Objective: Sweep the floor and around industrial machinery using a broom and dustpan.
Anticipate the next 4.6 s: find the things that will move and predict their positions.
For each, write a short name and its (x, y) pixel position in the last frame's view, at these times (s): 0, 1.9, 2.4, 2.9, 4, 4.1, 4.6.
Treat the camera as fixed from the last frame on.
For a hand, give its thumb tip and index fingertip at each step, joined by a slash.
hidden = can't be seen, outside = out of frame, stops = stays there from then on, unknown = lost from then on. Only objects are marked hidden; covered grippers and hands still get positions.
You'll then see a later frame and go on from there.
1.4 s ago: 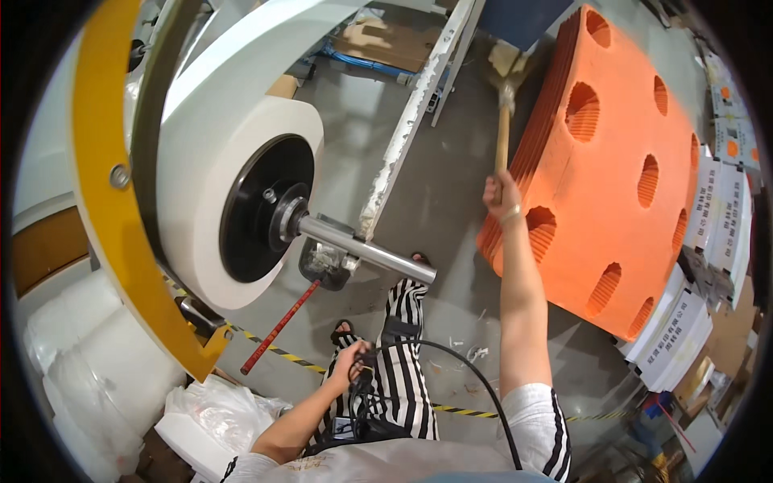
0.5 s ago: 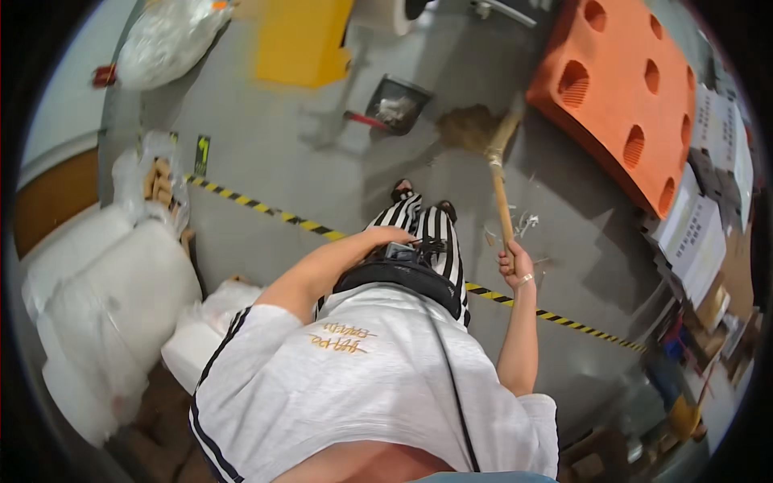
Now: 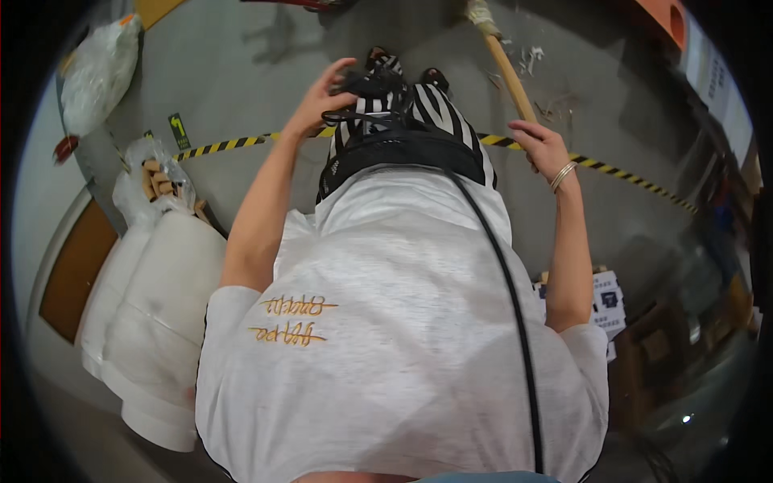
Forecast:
straw broom with wooden handle: (484, 19) outside outside (461, 23) outside outside (378, 2)
black dustpan with red handle: (312, 4) (312, 4) (312, 4) (312, 4) (283, 55) (280, 61) (287, 76)
left hand: (355, 99)/(357, 71) (493, 134)/(493, 121) (476, 150)/(483, 133) (384, 55)/(409, 32) (269, 85)/(277, 85) (267, 93)/(274, 93) (251, 107)/(256, 107)
right hand: (520, 133)/(516, 123) (506, 138)/(504, 132) (509, 142)/(508, 137) (475, 115)/(491, 98) (390, 59)/(406, 67) (376, 48)/(392, 51) (440, 63)/(436, 50)

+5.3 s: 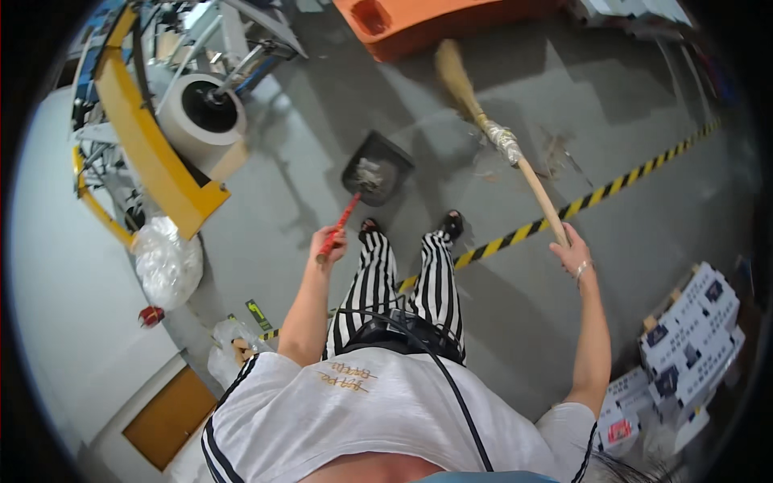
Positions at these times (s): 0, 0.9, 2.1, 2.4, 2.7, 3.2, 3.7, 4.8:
straw broom with wooden handle: (504, 141) (527, 113) (395, 108) (476, 160) (537, 195) (585, 168) (489, 202) (505, 224)
black dustpan with red handle: (373, 174) (329, 176) (297, 163) (331, 153) (408, 153) (449, 182) (439, 176) (401, 203)
left hand: (334, 225)/(338, 227) (309, 215)/(314, 215) (288, 209)/(289, 210) (298, 196)/(301, 198) (351, 173)/(353, 177) (402, 186)/(405, 191) (418, 180)/(419, 182) (361, 239)/(365, 241)
right hand: (555, 244)/(563, 225) (584, 260)/(582, 248) (451, 162)/(453, 149) (514, 235)/(516, 222) (550, 290)/(558, 276) (567, 225)/(564, 224) (486, 283)/(487, 283) (490, 287)/(490, 288)

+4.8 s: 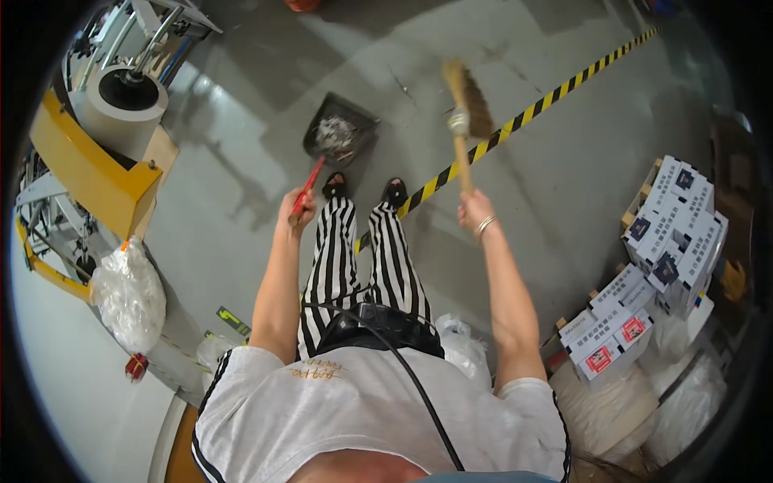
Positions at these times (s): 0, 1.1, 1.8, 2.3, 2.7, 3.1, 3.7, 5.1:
straw broom with wooden handle: (459, 123) (392, 103) (315, 240) (288, 170) (298, 273) (306, 187) (327, 256) (379, 119)
black dustpan with red handle: (337, 134) (331, 183) (325, 187) (291, 227) (290, 221) (287, 251) (305, 247) (357, 93)
left hand: (303, 187)/(308, 188) (313, 230)/(316, 233) (321, 227)/(323, 227) (293, 260)/(295, 260) (288, 253)/(290, 253) (281, 301)/(283, 302) (301, 273)/(303, 276) (313, 116)/(318, 114)
right hand: (462, 195)/(462, 197) (426, 168)/(431, 166) (409, 314)/(414, 288) (343, 218)/(349, 207) (377, 325)/(377, 305) (389, 251)/(392, 232) (380, 309)/(381, 309) (428, 192)/(430, 197)

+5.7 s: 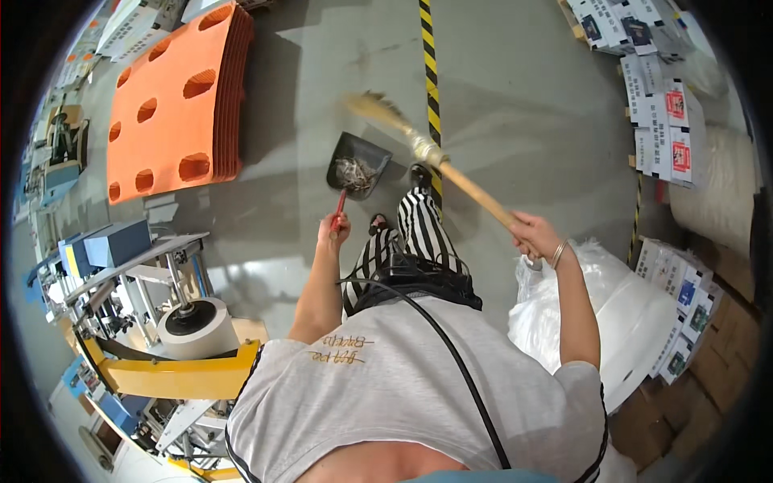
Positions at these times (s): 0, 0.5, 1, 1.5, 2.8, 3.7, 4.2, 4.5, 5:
straw broom with wooden handle: (425, 149) (468, 113) (526, 93) (553, 197) (553, 220) (631, 284) (635, 271) (627, 263) (610, 253)
black dustpan with red handle: (355, 170) (406, 144) (409, 109) (435, 38) (537, 68) (613, 208) (618, 214) (613, 217) (611, 222)
left hand: (338, 212)/(339, 213) (367, 169)/(368, 171) (354, 94)/(357, 94) (374, 40)/(378, 42) (552, 42)/(550, 40) (623, 175)/(622, 175) (615, 198)/(615, 200) (609, 206)/(609, 210) (602, 213)/(602, 215)
right hand: (511, 225)/(506, 220) (469, 173)/(470, 176) (536, 186)/(527, 180) (540, 200)/(540, 207) (533, 208)/(528, 209) (618, 271)/(614, 271) (621, 264)/(620, 263) (612, 262)/(610, 262) (590, 276)/(586, 275)

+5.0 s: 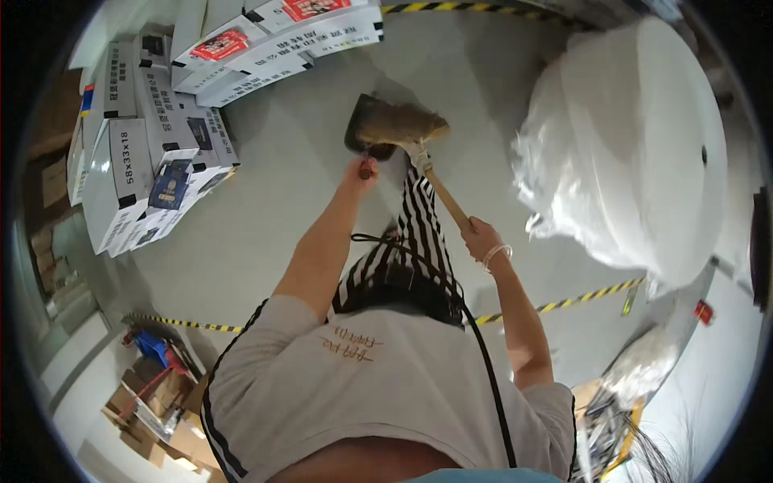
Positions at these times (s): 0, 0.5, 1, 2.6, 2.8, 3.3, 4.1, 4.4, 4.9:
straw broom with wooden handle: (419, 158) (516, 333) (562, 377) (544, 378) (564, 412) (602, 426) (620, 402) (628, 382) (617, 413)
black dustpan with red handle: (372, 127) (481, 229) (535, 319) (497, 303) (543, 310) (613, 341) (625, 354) (626, 352) (622, 362)
left hand: (364, 160)/(367, 160) (446, 252)/(445, 254) (510, 305)/(510, 308) (470, 316)/(473, 318) (498, 332)/(500, 331) (595, 335)/(595, 338) (633, 341)/(631, 342) (630, 346)/(631, 343) (622, 356)/(622, 357)
right hand: (466, 231)/(466, 231) (499, 414)/(505, 401) (520, 426)/(522, 416) (538, 407)/(535, 402) (542, 446)/(542, 440) (559, 472)/(559, 465) (616, 396)/(612, 394) (615, 391)/(613, 388) (601, 429)/(596, 426)

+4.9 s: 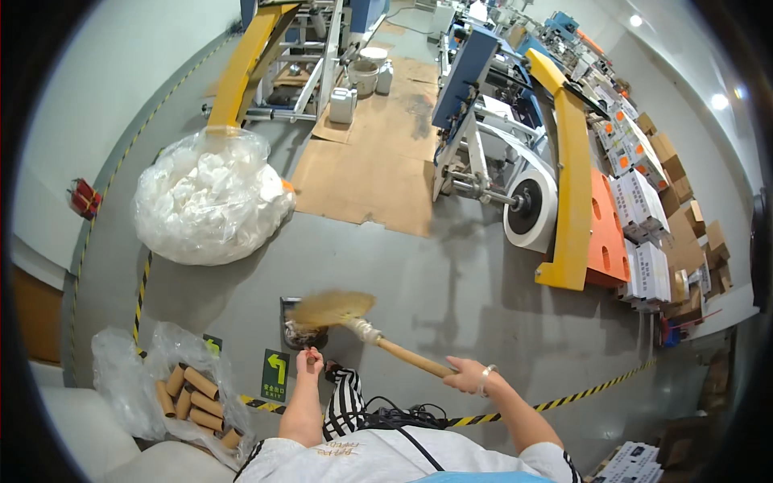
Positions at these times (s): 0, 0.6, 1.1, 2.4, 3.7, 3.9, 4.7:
straw broom with wooden handle: (365, 331) (530, 425) (556, 446) (647, 401) (682, 361) (682, 359) (686, 343)
black dustpan with red handle: (302, 328) (465, 341) (602, 349) (677, 336) (707, 310) (708, 304) (705, 288)
left hand: (310, 349)/(308, 348) (452, 360)/(453, 360) (583, 349)/(585, 352) (672, 328)/(673, 330) (706, 302)/(705, 304) (707, 297)/(707, 299) (705, 284)/(704, 285)
right hand: (447, 381)/(449, 375) (520, 459)/(523, 462) (556, 462)/(556, 466) (644, 411)/(643, 409) (680, 368)/(679, 369) (681, 366)/(681, 367) (687, 352)/(687, 353)

